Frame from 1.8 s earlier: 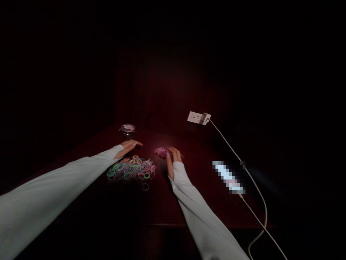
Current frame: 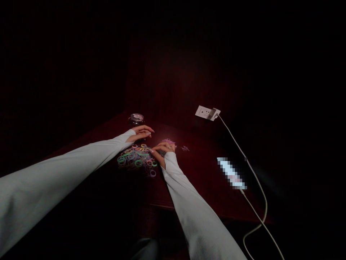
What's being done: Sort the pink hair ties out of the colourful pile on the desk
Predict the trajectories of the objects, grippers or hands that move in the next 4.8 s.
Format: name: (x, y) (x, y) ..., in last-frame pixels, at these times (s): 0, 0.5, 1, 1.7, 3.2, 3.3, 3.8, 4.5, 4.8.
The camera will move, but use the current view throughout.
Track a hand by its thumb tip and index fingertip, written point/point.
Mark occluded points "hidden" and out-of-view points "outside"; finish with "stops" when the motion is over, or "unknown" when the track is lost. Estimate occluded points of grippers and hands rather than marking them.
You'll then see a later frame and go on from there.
small purple hair tie: (151, 150) (156, 147) (178, 143) (186, 149) hidden hidden hidden hidden hidden
left hand: (151, 134)/(153, 133) (155, 147)/(154, 148) (153, 145)/(151, 147) (152, 144)/(150, 147) (144, 133)/(143, 137) (142, 131)/(143, 134) (147, 146)/(147, 147) (149, 143)/(149, 144) (150, 144)/(149, 145)
right hand: (148, 149)/(149, 150) (156, 144)/(156, 147) (179, 140)/(179, 144) (187, 144)/(188, 143) (184, 149)/(180, 147) (185, 148)/(181, 145) (173, 146)/(169, 143) (156, 146)/(154, 145) (148, 147)/(149, 148)

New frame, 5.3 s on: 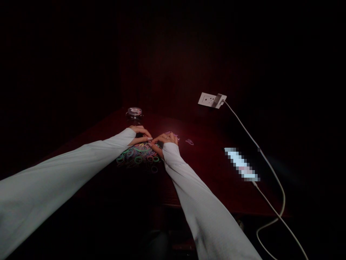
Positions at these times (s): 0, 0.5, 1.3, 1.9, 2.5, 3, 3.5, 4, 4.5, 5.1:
small purple hair tie: (150, 142) (188, 135) (190, 142) hidden hidden hidden hidden hidden hidden hidden
left hand: (151, 138)/(150, 140) (149, 135)/(151, 138) (149, 138)/(150, 141) (150, 140)/(152, 141) (151, 141)/(152, 142) (151, 143)/(153, 143) (147, 154)/(154, 144) (148, 146)/(152, 143) (149, 141)/(151, 141) (148, 142)/(149, 143)
right hand: (147, 142)/(150, 145) (187, 135)/(188, 138) (194, 139)/(196, 142) (179, 138)/(177, 136) (159, 146)/(159, 145) (161, 144)/(161, 145) (159, 148)/(157, 147) (160, 147)/(158, 146) (159, 146)/(158, 145) (152, 151)/(152, 150)

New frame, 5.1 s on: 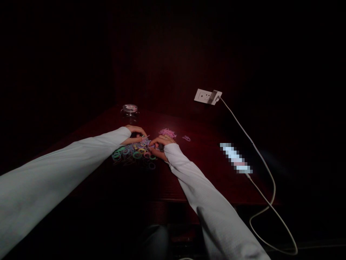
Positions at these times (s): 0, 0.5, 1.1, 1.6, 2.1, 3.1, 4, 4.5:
small purple hair tie: (148, 142) (146, 138) (147, 137) (150, 138) (150, 139) (150, 139) (188, 133) (186, 138)
left hand: (144, 139)/(146, 140) (146, 139)/(147, 140) (146, 137)/(148, 137) (146, 131)/(147, 134) (149, 139)/(146, 141) (148, 139)/(144, 142) (147, 139)/(142, 143) (147, 136)/(148, 139)
right hand: (149, 148)/(149, 146) (142, 141)/(146, 140) (146, 141)/(147, 141) (150, 139)/(150, 140) (151, 137)/(152, 141) (150, 136)/(151, 141) (190, 131)/(190, 135) (192, 134)/(190, 131)

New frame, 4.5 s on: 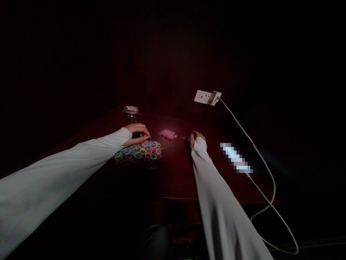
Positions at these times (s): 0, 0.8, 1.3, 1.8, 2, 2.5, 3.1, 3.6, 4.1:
pile of colourful hair ties: (138, 151) (138, 151) (138, 151) (138, 151) (138, 151) (149, 152) (148, 153) (143, 151) (150, 155)
left hand: (148, 137)/(149, 139) (144, 129)/(142, 134) (144, 129)/(142, 135) (143, 126)/(142, 134) (140, 127)/(140, 133) (141, 149)/(142, 139) (130, 135)/(140, 134) (137, 134)/(140, 135) (146, 141)/(145, 145)
right hand: (192, 134)/(191, 131) (144, 149)/(142, 145) (138, 146)/(139, 140) (139, 144)/(139, 141) (143, 141)/(144, 139) (168, 131)/(157, 133) (170, 133)/(160, 138) (150, 161)/(149, 158) (154, 170)/(150, 166)

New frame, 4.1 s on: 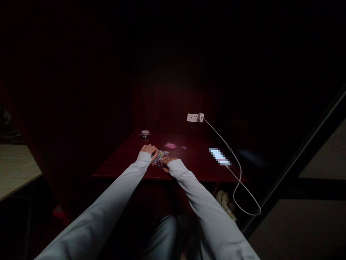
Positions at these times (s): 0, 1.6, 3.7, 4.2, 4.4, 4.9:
left hand: (157, 151)/(156, 154) (156, 162)/(158, 160) (165, 157)/(166, 156) stops

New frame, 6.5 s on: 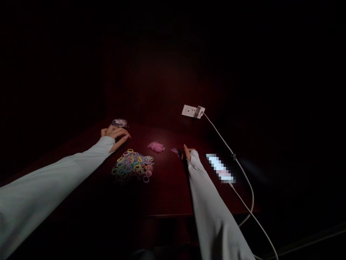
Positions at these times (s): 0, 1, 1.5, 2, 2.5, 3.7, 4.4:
small purple hair tie: hidden hidden hidden (144, 155) (144, 154) (175, 149) (174, 151)
left hand: (127, 134)/(130, 138) (135, 147)/(137, 150) (141, 158)/(141, 153) (141, 155)/(140, 157) (141, 152)/(139, 154) (141, 152)/(136, 155) (141, 145)/(136, 150)
right hand: (183, 141)/(181, 157) (181, 144)/(179, 152) (148, 152)/(147, 153) (145, 152)/(143, 157) (140, 154)/(145, 156) (176, 143)/(178, 148) (139, 148)/(139, 152)

